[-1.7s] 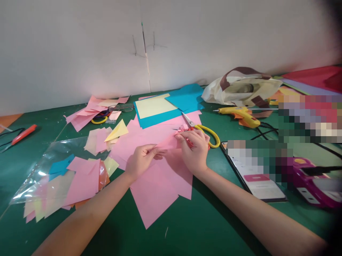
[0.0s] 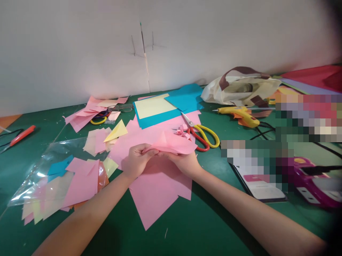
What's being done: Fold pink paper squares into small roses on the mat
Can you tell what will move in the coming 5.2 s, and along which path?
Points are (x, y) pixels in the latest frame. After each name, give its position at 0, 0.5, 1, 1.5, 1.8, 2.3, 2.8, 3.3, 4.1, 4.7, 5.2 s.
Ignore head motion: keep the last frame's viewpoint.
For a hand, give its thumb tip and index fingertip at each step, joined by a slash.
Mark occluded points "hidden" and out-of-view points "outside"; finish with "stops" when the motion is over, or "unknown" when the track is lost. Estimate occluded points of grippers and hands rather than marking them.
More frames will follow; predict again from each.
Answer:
folded pink paper square: (168, 144) (166, 139) (164, 138) (164, 138) (163, 137) (164, 137) (157, 134) (160, 147) (161, 144) (160, 147) (167, 149)
left hand: (157, 148)/(155, 157) (159, 147)/(161, 155) (160, 147)/(158, 158) (161, 148)/(159, 157) (160, 147)/(158, 154) (161, 148)/(158, 155) (156, 144)/(155, 154) (156, 144)/(158, 141) (148, 147)/(146, 147) (153, 143)/(148, 141) (158, 145)/(155, 146)
right hand: (159, 152)/(161, 151) (161, 149)/(163, 151) (168, 139)/(172, 144) (186, 129)/(184, 135) (185, 130)/(183, 131) (164, 145)/(168, 150) (182, 133)/(186, 131) (171, 153)/(165, 150) (173, 140)/(169, 133) (177, 144)/(166, 145) (166, 145)/(165, 133)

